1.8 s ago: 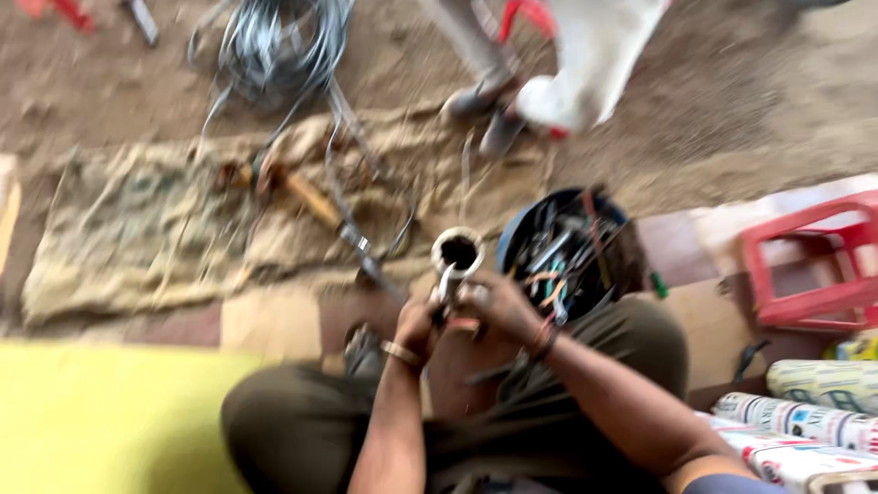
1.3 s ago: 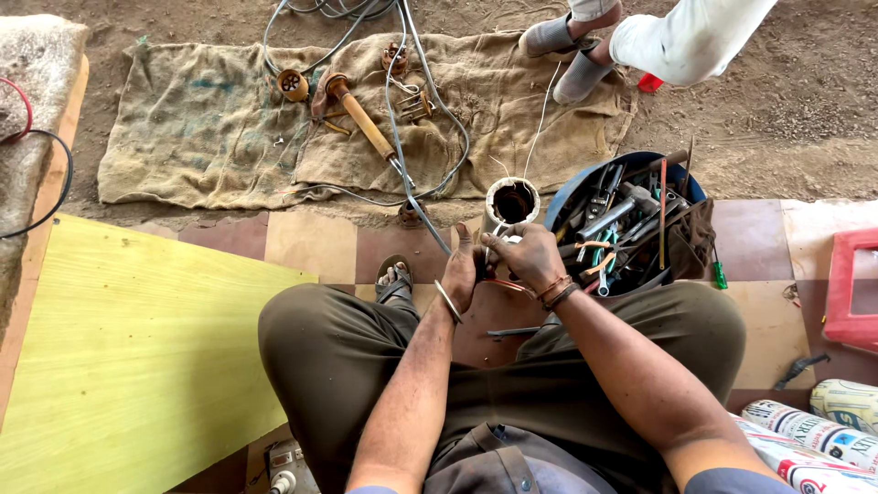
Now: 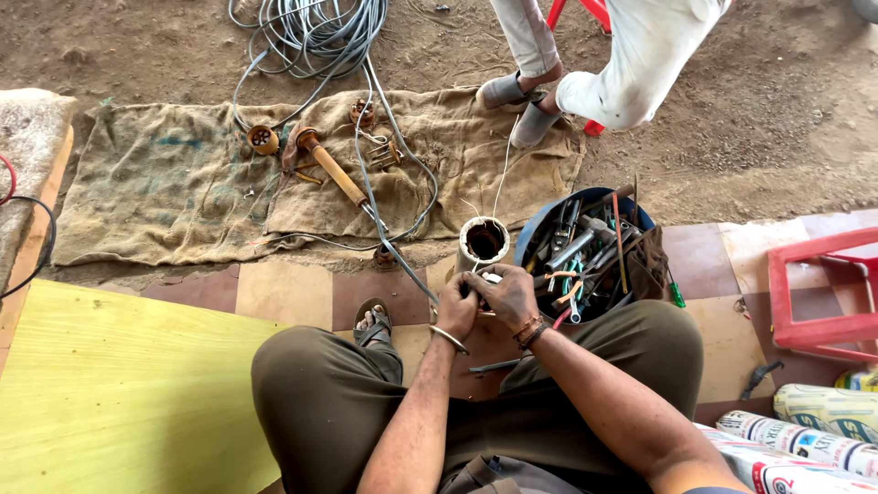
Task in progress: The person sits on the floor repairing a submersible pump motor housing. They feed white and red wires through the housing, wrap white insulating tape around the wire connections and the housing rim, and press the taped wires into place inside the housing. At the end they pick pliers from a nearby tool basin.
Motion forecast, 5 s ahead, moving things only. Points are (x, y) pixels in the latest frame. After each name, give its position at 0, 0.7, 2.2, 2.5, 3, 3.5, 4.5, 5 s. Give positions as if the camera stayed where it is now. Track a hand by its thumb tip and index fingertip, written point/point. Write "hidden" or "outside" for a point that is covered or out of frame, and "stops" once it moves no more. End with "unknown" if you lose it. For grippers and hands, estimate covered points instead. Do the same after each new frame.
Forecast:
white insulating tape roll: (491, 277) (707, 364) hidden outside hidden hidden hidden hidden
left hand: (483, 277)/(484, 277) (504, 237)/(502, 249) (507, 242)/(496, 250) (509, 242)/(499, 252) (488, 235)/(481, 245) (455, 217)/(450, 224) (469, 226)/(476, 223) (467, 228)/(469, 225)
right hand: (469, 276)/(475, 276) (691, 333)/(668, 335) outside (698, 456)/(711, 393) (631, 291)/(649, 285) (532, 222)/(516, 232) (487, 223)/(483, 218) (490, 225)/(489, 218)

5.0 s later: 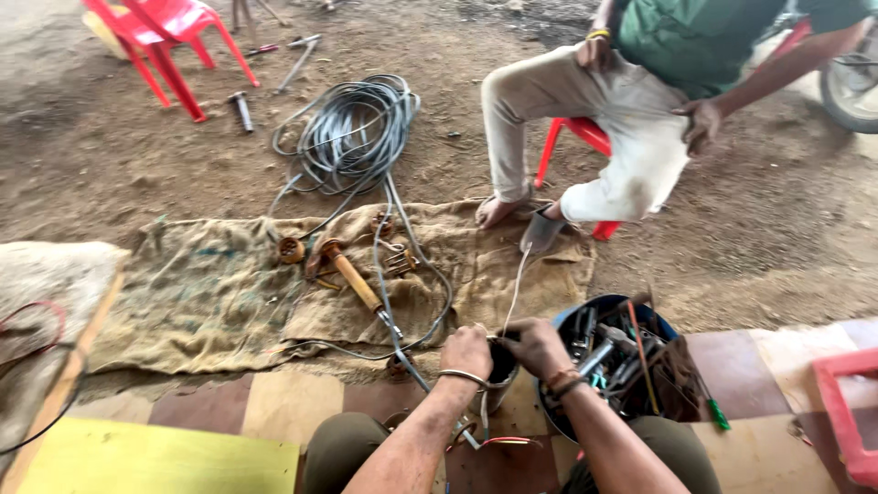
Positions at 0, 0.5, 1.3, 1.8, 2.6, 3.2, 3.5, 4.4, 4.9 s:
left hand: (478, 343)/(479, 340) (475, 346)/(476, 339) (485, 348)/(488, 335) (486, 361)/(500, 343) (486, 342)/(483, 339) (484, 329)/(483, 325) (481, 328)/(480, 326) (471, 327)/(465, 327) (470, 385)/(459, 377)
right hand: (500, 342)/(498, 333) (508, 337)/(513, 335) (504, 348)/(505, 340) (517, 348)/(512, 339) (509, 353)/(510, 343) (494, 346)/(498, 341) (490, 346)/(499, 349) (497, 347)/(502, 341) (577, 348)/(562, 333)

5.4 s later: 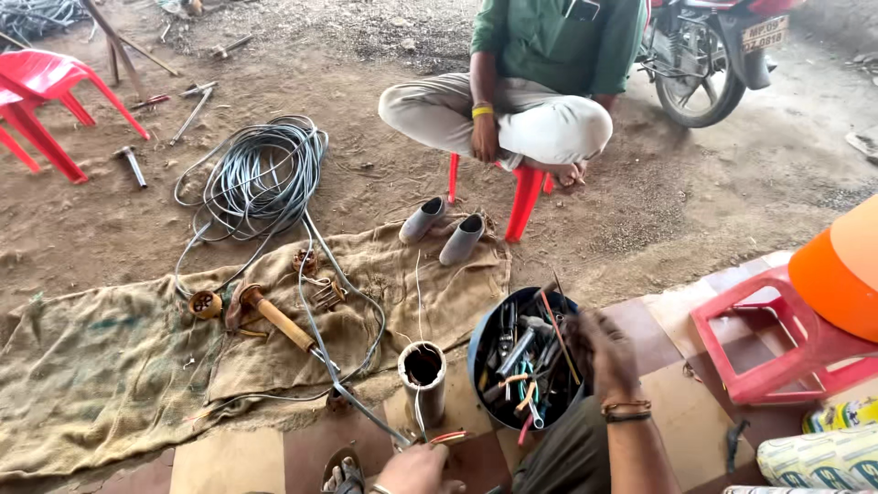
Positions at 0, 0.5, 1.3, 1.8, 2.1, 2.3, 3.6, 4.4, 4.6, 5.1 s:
grey cable with red and yellow wire ends: (414, 445) (414, 445) (402, 443) (378, 430) (369, 430) (366, 424) (376, 424) (378, 410) (376, 407) (368, 399)
long white lead wire: (418, 295) (418, 295) (418, 295) (418, 295) (418, 295) (418, 295) (438, 320) (441, 339) (422, 330) (410, 360)
left hand: (454, 491)/(435, 463) outside (412, 454)/(422, 434) (395, 426)/(398, 412) (382, 418)/(387, 405) (380, 410)/(386, 397) (400, 422)/(396, 433) (394, 401)/(403, 423) (394, 399)/(404, 414) (386, 389)/(392, 390)
right hand: (588, 316)/(572, 315) (467, 456)/(451, 404) (429, 448)/(428, 441) (429, 419)/(430, 414) (427, 452)/(420, 441) (438, 452)/(427, 433) (444, 337)/(435, 331) (440, 339)/(437, 323) (417, 340)/(414, 316) (411, 375)/(403, 365)

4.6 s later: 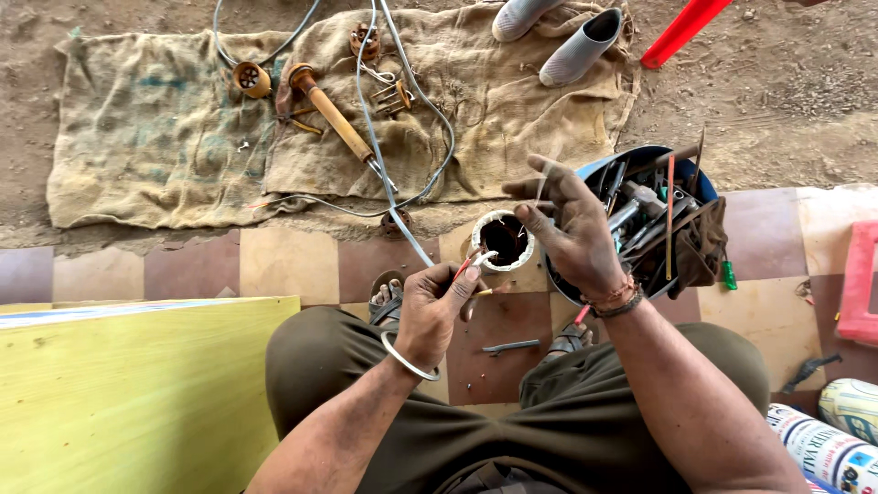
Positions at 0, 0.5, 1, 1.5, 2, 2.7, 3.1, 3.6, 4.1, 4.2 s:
grey cable with red and yellow wire ends: (451, 280) (442, 272) (449, 277) (445, 249) (439, 253) (445, 251) (449, 277) (464, 278) (457, 277) (453, 274)
long white lead wire: (538, 195) (518, 246) hidden hidden hidden hidden (561, 221) (551, 243) (546, 237) (544, 235)
left hand: (475, 272)/(483, 290) (466, 258)/(473, 259) (463, 252)/(474, 251) (452, 237)/(463, 233) (452, 236)/(464, 230) (448, 244)/(455, 243) (459, 265)/(462, 265) (485, 264)/(484, 262) (475, 256)/(481, 260) (471, 254)/(477, 259)
right hand: (525, 206)/(528, 167) (510, 260)/(502, 245) (490, 288)/(493, 271) (489, 290)/(500, 279) (508, 292)/(513, 283) (511, 280)/(510, 267) (528, 251)/(529, 241) (521, 262)/(525, 257) (530, 251)/(532, 249) (536, 243)/(533, 243)

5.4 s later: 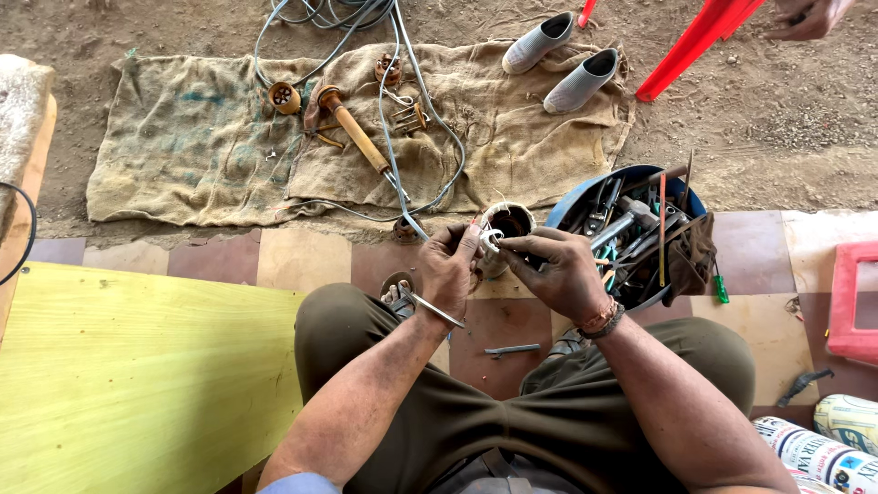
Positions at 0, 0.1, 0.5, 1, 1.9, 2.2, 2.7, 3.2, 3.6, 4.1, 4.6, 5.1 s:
grey cable with red and yellow wire ends: (464, 240) (464, 241) (471, 251) (482, 254) (481, 296) (493, 299) (495, 309) stops
long white lead wire: (505, 243) (505, 243) (542, 219) (538, 211) (538, 225) (537, 225) (527, 235) (493, 251) (478, 259) (487, 262) (477, 261) (473, 263)
left hand: (475, 228)/(482, 231) (475, 227)/(482, 230) (502, 245)/(502, 235) (517, 243)/(518, 232) (511, 303)/(511, 303) (517, 306)/(510, 292) (521, 246)/(516, 234) (508, 257)/(506, 248) (492, 261)/(491, 261) (500, 264)/(501, 266) (490, 261)/(494, 264) (486, 264)/(489, 266)
right hand: (505, 257)/(502, 242) (508, 254)/(505, 240) (541, 226)/(541, 224) (531, 229)/(531, 220) (540, 227)/(544, 221) (536, 232)/(540, 226) (524, 242)/(529, 235) (577, 270)/(571, 292) (491, 367)/(504, 361) (546, 323)/(556, 325) (603, 264)/(618, 276) (601, 267)/(625, 274)

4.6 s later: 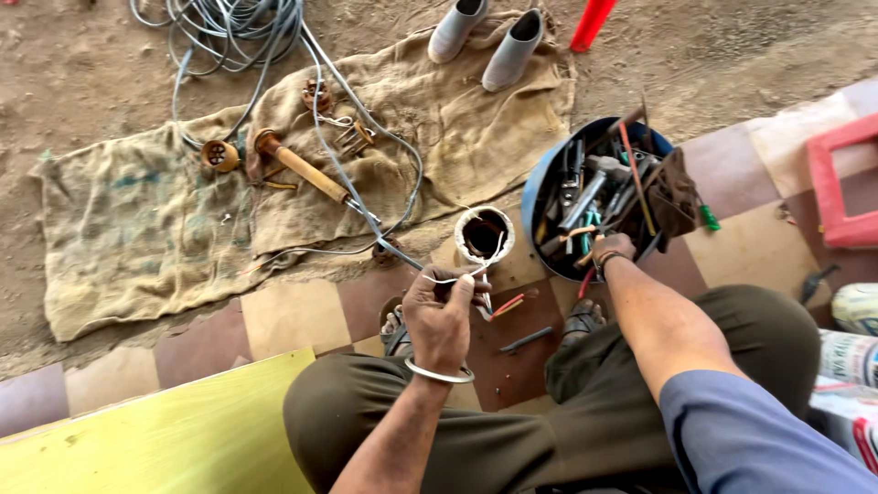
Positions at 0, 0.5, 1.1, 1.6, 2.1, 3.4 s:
long white lead wire: (453, 279) (448, 283) (459, 270) (466, 261) (465, 256) (456, 239)
green-handled pliers: (589, 224) (591, 235) (642, 181) (690, 156) (700, 157) outside
orange-handled cutters: (583, 240) (589, 241) (642, 147) (676, 129) (663, 182) (663, 182)
left hand: (466, 275)/(471, 277) (462, 279)/(465, 280) (469, 267)/(473, 270) (476, 260)/(478, 263) (478, 254)/(481, 254) (462, 238)/(467, 236)
right hand: (581, 229)/(599, 236) (580, 233)/(605, 232) (661, 165)/(674, 171) (714, 151)/(730, 158) (712, 129)/(701, 155) outside

